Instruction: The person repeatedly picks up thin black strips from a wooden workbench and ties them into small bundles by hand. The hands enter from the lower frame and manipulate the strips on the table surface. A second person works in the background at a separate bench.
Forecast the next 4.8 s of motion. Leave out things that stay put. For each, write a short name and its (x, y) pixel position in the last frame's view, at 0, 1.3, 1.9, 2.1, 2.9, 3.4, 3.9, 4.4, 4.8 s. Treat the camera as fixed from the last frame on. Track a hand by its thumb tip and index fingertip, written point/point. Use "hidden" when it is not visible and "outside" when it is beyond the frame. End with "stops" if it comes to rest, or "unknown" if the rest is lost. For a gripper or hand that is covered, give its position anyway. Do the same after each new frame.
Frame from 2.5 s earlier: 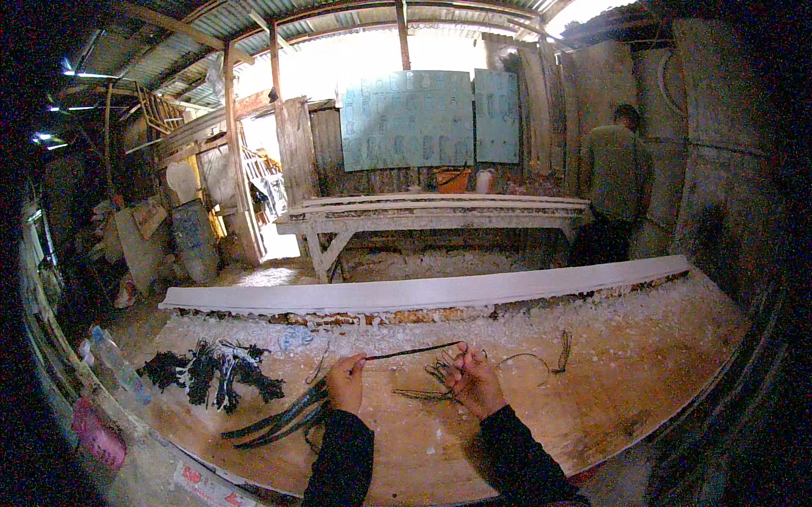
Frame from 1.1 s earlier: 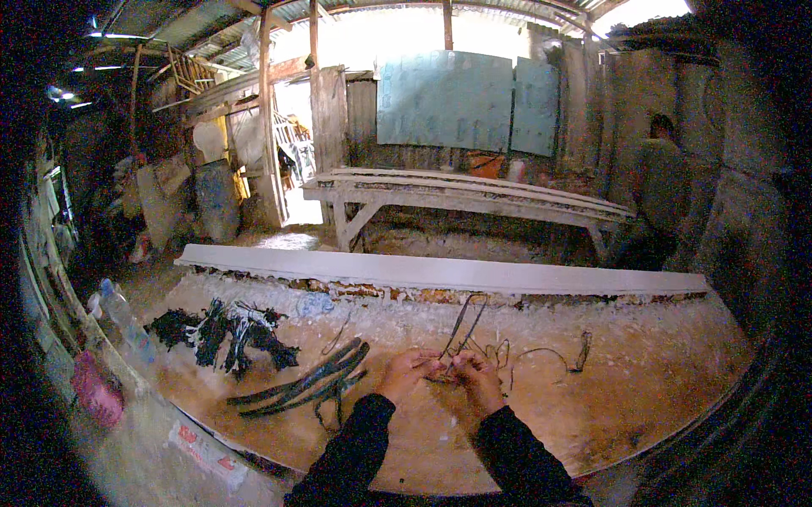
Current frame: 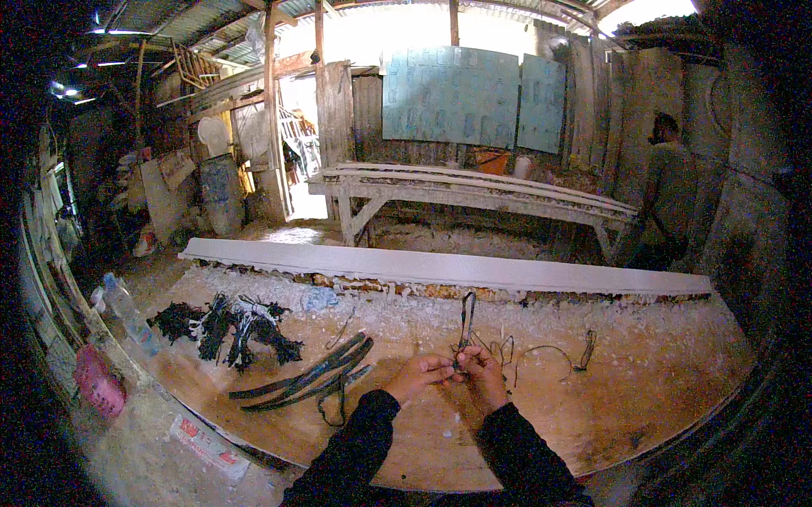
thin black strip: (466, 324) (449, 331) (474, 342) (474, 353) (453, 333) (431, 322) (419, 330) (411, 334) (421, 327)
left hand: (451, 368)/(458, 370) (451, 371)/(450, 373) (453, 379)/(449, 380) (453, 384)/(446, 385) (449, 374)/(447, 376) (437, 355)/(439, 357) stops
right hand: (463, 357)/(464, 355) (456, 360)/(458, 356) (464, 356)/(463, 357) (483, 343)/(483, 348) (497, 336)/(499, 331) (448, 375)/(443, 364) (449, 371)/(452, 364) (456, 366)/(453, 357) (451, 367)/(451, 364)

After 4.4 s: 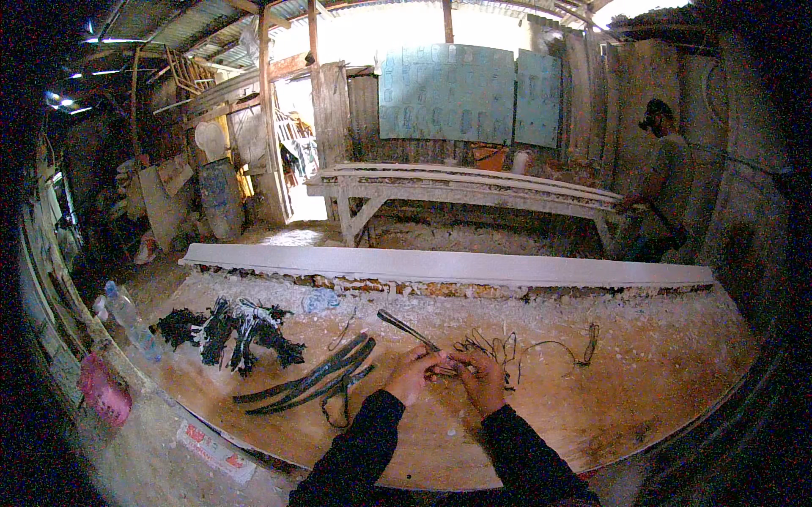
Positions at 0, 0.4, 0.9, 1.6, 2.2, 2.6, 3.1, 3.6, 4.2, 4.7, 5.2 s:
thin black strip: (412, 333) (422, 326) (425, 321) (454, 326) (472, 343) (476, 345) (464, 349) (475, 344) (477, 341) (473, 343) (457, 345)
left hand: (440, 355)/(440, 355) (443, 352)/(441, 355) (436, 349)/(439, 353) (445, 355)/(443, 355) (444, 359)/(437, 345) (445, 356)/(434, 337) (453, 363)/(443, 340) (446, 360)/(434, 334) (445, 358)/(438, 339) (448, 362)/(439, 337) (451, 363)/(449, 356)

